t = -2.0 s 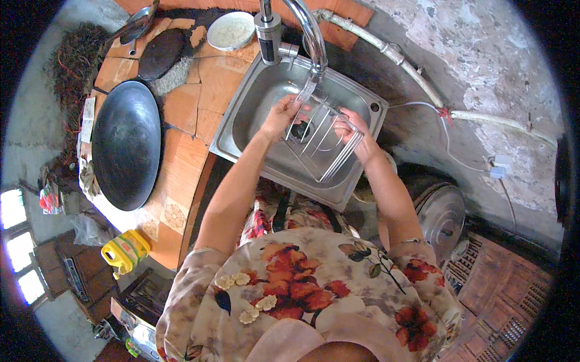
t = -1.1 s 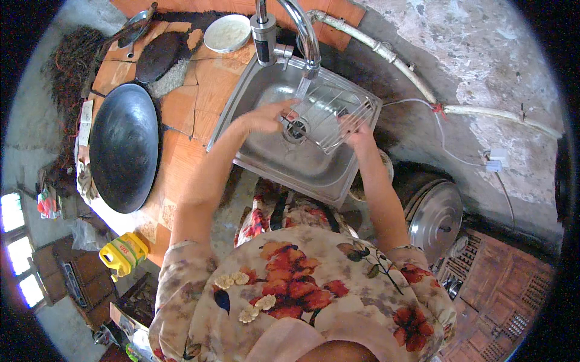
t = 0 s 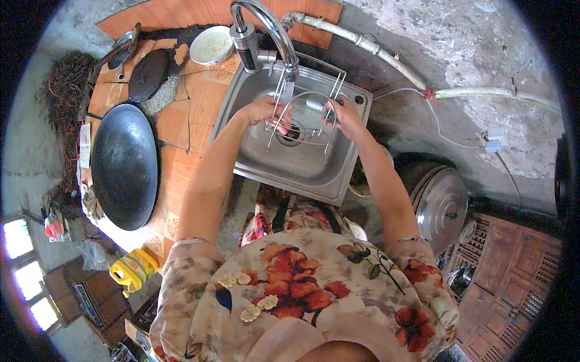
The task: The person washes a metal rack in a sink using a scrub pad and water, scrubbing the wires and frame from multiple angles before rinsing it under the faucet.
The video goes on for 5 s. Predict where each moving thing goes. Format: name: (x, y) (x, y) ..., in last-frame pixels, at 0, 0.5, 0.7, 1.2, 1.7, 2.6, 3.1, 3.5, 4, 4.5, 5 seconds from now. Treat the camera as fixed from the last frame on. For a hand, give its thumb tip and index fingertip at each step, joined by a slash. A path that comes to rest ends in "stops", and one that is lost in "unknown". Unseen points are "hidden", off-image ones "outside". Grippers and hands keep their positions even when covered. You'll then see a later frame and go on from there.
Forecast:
metal wire rack: (306, 116) (298, 117) (293, 125) (277, 131) (280, 124) (309, 113) (313, 122) (276, 121) (268, 123) (279, 125) (272, 115)
steel wool scrub pad: (336, 104) (332, 103) (318, 98) (268, 85) (337, 84) (297, 135) (283, 106) (303, 84) (317, 67) (337, 119) (351, 127)
left hand: (291, 110)/(291, 116) (287, 104)/(286, 100) (277, 112)/(279, 114) (246, 133)/(254, 134) (261, 135)/(267, 133) (285, 127)/(295, 130) (301, 118)/(301, 118) (259, 130)/(260, 132) (244, 124)/(247, 125) (258, 114)/(257, 111) (249, 111)/(249, 105)
right hand: (328, 100)/(329, 99) (321, 109)/(331, 96) (310, 110)/(315, 93) (262, 90)/(265, 86) (341, 88)/(341, 79) (302, 138)/(301, 132) (291, 108)/(286, 98) (296, 71)/(294, 74) (312, 69)/(309, 60) (328, 120)/(329, 108) (340, 121)/(336, 111)

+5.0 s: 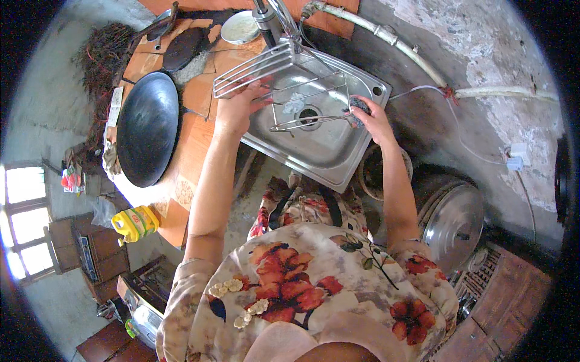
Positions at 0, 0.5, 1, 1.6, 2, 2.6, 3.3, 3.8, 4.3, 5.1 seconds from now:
metal wire rack: (283, 91) (262, 93) (243, 100) (261, 120) (262, 115) (249, 108) (240, 106) (255, 108) (247, 112) (253, 112)
steel wool scrub pad: (359, 110) (335, 112) (320, 147) stops
small white cloth: hidden hidden hidden (299, 68) (300, 67) (303, 91) (300, 93) (301, 90) (288, 97) (298, 152)
left hand: (258, 81)/(259, 76) (232, 93)/(235, 96) (221, 110)/(225, 111) (237, 111)/(238, 112) (241, 104)/(241, 104) (225, 96)/(225, 92) (222, 98)/(225, 93) (222, 93)/(228, 92) (210, 93)/(216, 92) (216, 87)/(224, 86)
right hand: (353, 107)/(351, 98) (329, 114)/(330, 107) (302, 118)/(301, 109) (300, 56)/(295, 62) (291, 57)/(293, 60) (300, 86)/(298, 81) (299, 84)/(295, 86) (299, 81)/(296, 87) (281, 102)/(283, 100) (297, 151)/(296, 150)

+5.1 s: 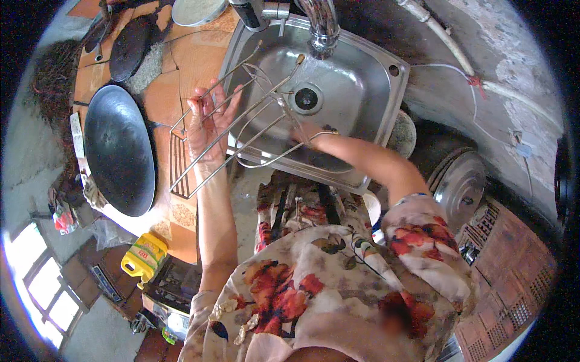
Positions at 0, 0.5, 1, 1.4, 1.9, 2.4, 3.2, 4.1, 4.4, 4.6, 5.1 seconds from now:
metal wire rack: (246, 122) (247, 121) (249, 116) (239, 124) (243, 123) (241, 129) (252, 136) (249, 134) (245, 136) (243, 136) (246, 148)
small white cloth: (297, 134) (276, 74) (282, 142) (316, 75) (337, 116) (285, 129) (327, 103) (273, 64) (296, 106) (263, 100) (328, 73)
left hand: (187, 99)/(198, 94) (185, 99)/(195, 94) (192, 93)/(200, 87) (182, 104)/(190, 98) (186, 103)/(196, 96) (189, 110)/(198, 103) (197, 115)/(206, 108) (192, 118)/(199, 110) (187, 121)/(194, 116) (185, 123)/(192, 118) (193, 138)/(198, 132)
right hand: (296, 135)/(295, 131) (270, 80)/(269, 78) (287, 145)/(284, 139) (310, 70)/(312, 65) (329, 117)/(329, 114) (286, 128)/(285, 125) (322, 102)/(323, 104) (271, 77)/(270, 75) (293, 116)/(291, 112) (266, 111)/(258, 104) (319, 70)/(319, 69)

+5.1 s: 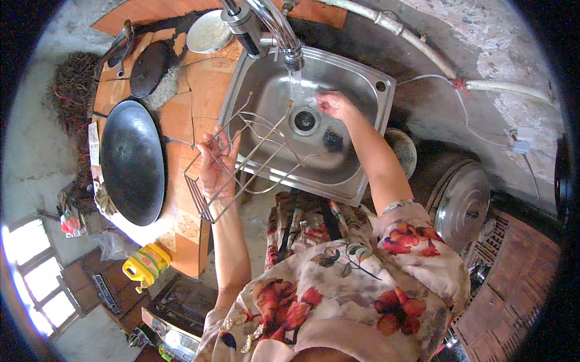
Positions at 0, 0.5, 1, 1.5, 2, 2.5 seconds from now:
metal wire rack: (245, 160) (236, 165) (237, 166) (234, 165) (229, 169) (229, 178)
small white cloth: (324, 98) (288, 100) (291, 89) (280, 90) (291, 98) (276, 90)
left hand: (198, 149)/(203, 143) (189, 155)/(194, 148) (187, 154)/(193, 147) (185, 151)/(190, 145) (183, 156)/(189, 150) (174, 167)/(179, 162)
right hand: (315, 95)/(315, 94) (288, 100)/(285, 91) (293, 85)/(291, 86) (289, 95)/(281, 85) (297, 81)/(283, 85) (275, 99)/(274, 87)

